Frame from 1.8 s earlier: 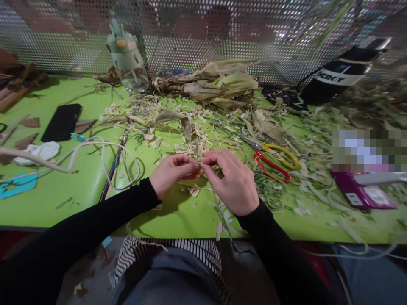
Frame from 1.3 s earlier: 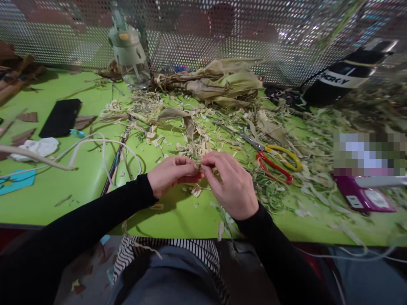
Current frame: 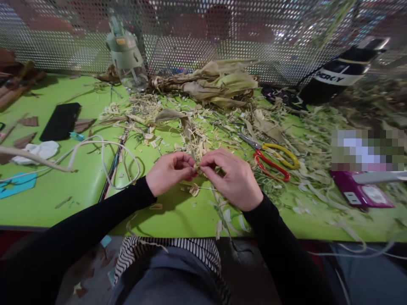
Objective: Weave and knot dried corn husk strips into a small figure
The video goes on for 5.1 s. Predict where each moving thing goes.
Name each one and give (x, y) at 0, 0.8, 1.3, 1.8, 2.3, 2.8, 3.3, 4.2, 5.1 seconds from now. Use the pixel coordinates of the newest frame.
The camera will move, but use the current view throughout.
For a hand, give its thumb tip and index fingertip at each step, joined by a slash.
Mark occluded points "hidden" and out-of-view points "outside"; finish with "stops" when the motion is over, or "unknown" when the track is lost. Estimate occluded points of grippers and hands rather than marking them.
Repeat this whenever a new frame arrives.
small woven corn husk figure: (196, 168) (197, 165) (202, 164) (206, 163) (204, 162) (200, 165) (195, 168) (198, 155) (199, 157)
left hand: (198, 170)/(194, 167) (200, 167)/(195, 166) (202, 168)/(198, 163) (203, 164)/(197, 164) (197, 165)/(189, 164) (194, 171)/(200, 159) (197, 176)/(202, 163) (193, 163)/(196, 153) (199, 163)/(198, 155)
right hand: (204, 165)/(202, 169) (208, 164)/(200, 166) (209, 161)/(207, 162) (212, 160)/(206, 153) (211, 158)/(212, 156) (206, 160)/(202, 156) (202, 164)/(199, 163) (204, 160)/(206, 163) (203, 164)/(205, 164)

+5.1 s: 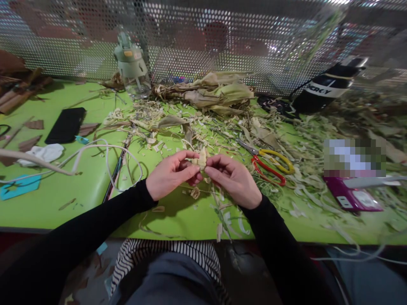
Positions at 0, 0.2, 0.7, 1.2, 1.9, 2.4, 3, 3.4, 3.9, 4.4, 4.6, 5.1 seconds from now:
small woven corn husk figure: (201, 161) (200, 165) (199, 162) (199, 173) (195, 153) (198, 158) (200, 160) (198, 160) (199, 160) (200, 174) (203, 174) (200, 157)
left hand: (201, 167)/(200, 160) (204, 177)/(199, 164) (200, 174)/(198, 162) (199, 181)/(200, 174) (197, 156)/(193, 152) (201, 164)/(199, 154) (201, 164)/(200, 160) (201, 171)/(197, 164) (197, 169)/(197, 164) (201, 180)/(201, 177) (200, 181)/(203, 176) (200, 164)/(196, 159)
right hand: (204, 168)/(206, 168) (202, 172)/(207, 177) (202, 169)/(209, 180) (206, 166)/(211, 177) (192, 167)/(194, 176) (199, 172)/(209, 186) (196, 174)/(207, 187) (202, 163)/(205, 176) (206, 160)/(207, 169) (204, 165)/(209, 176) (207, 162)/(211, 173) (198, 168)/(206, 178)

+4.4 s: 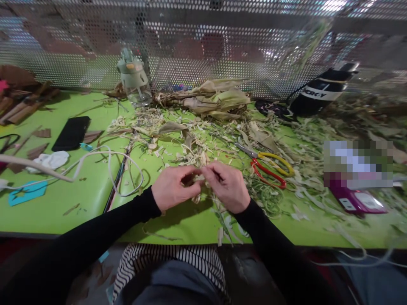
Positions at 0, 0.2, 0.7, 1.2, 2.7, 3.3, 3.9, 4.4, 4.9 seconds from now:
small woven corn husk figure: (200, 178) (203, 178) (199, 161) (197, 168) (199, 165) (200, 184) (196, 164) (195, 176) (200, 172)
left hand: (200, 184)/(200, 180) (200, 185)/(203, 179) (199, 168)/(195, 163) (200, 175)/(201, 163) (200, 173)/(199, 162) (206, 192)/(199, 178) (199, 168)/(197, 163) (202, 184)/(201, 185) (204, 174)/(204, 181)
right hand: (203, 169)/(208, 180) (205, 166)/(210, 177) (198, 172)/(205, 182) (202, 173)/(207, 187) (204, 167)/(204, 171) (206, 172)/(209, 186) (201, 171)/(200, 178) (201, 172)/(204, 183) (205, 166)/(209, 176)

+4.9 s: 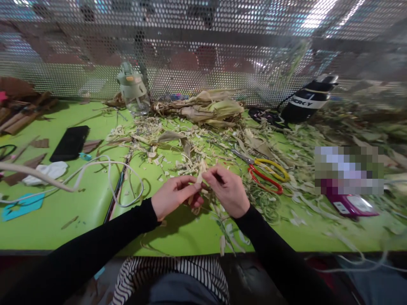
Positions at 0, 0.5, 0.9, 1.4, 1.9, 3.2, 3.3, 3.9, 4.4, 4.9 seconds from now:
small woven corn husk figure: (200, 180) (194, 176) (198, 168) (200, 173) (198, 183) (193, 186) (193, 186) (195, 178) (202, 186) (206, 186)
left hand: (204, 183)/(204, 189) (199, 183)/(197, 180) (196, 175)/(196, 166) (198, 177)/(196, 169) (204, 190)/(200, 186) (195, 176)/(192, 184) (195, 175)/(192, 182) (197, 187)/(197, 165) (193, 191)/(188, 191) (193, 191)/(184, 195)
right hand: (204, 174)/(208, 184) (204, 184)/(212, 199) (194, 182)/(201, 192) (194, 189)/(201, 202) (202, 178)/(202, 182) (198, 194)/(206, 206) (198, 194)/(207, 206) (197, 186)/(194, 170) (195, 188)/(194, 184) (199, 187)/(198, 187)

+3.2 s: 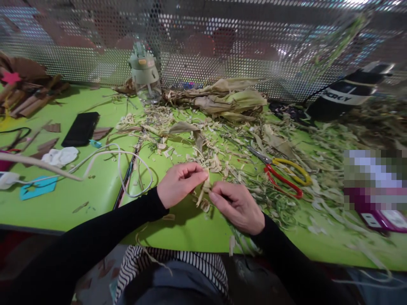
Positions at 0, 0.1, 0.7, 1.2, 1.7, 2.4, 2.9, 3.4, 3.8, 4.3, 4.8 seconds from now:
small woven corn husk figure: (206, 184) (206, 184) (209, 175) (215, 184) (220, 184) (214, 181) (209, 182) (211, 184) (208, 171) (207, 173) (207, 178)
left hand: (210, 174)/(205, 181) (209, 172)/(205, 179) (210, 185)/(211, 161) (205, 189)/(199, 188) (206, 189)/(195, 192) (210, 181)/(213, 181) (216, 190)/(210, 183) (213, 190)/(209, 181) (208, 172)/(206, 167) (208, 180)/(199, 176) (213, 187)/(213, 172)
right hand: (211, 192)/(219, 206) (211, 192)/(220, 206) (210, 184)/(208, 167) (208, 186)/(206, 181) (214, 185)/(211, 185) (220, 174)/(211, 167) (213, 188)/(220, 202) (218, 192)/(227, 207) (206, 183)/(209, 178) (213, 176)/(211, 180) (214, 179)/(214, 186)

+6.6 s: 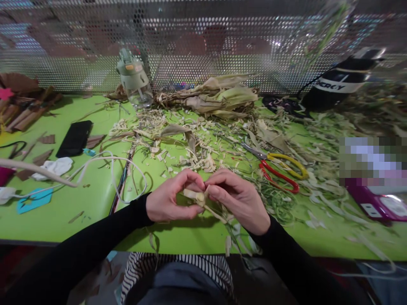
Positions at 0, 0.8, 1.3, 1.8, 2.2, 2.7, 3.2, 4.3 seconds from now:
small woven corn husk figure: (200, 198) (196, 207) (201, 190) (207, 183) (201, 185) (200, 181) (207, 193) (198, 189)
left hand: (203, 209)/(201, 189) (205, 219)/(200, 206) (209, 204)/(201, 183) (202, 184)/(201, 180) (196, 177)/(192, 191) (194, 171)/(193, 187) (204, 188)/(193, 202) (203, 185)/(195, 185)
right hand: (208, 187)/(206, 187) (214, 207)/(227, 221) (208, 184)/(211, 194) (208, 186)/(210, 179) (201, 188)/(201, 172) (205, 180)/(207, 186) (197, 200)/(200, 184) (206, 183)/(200, 178)

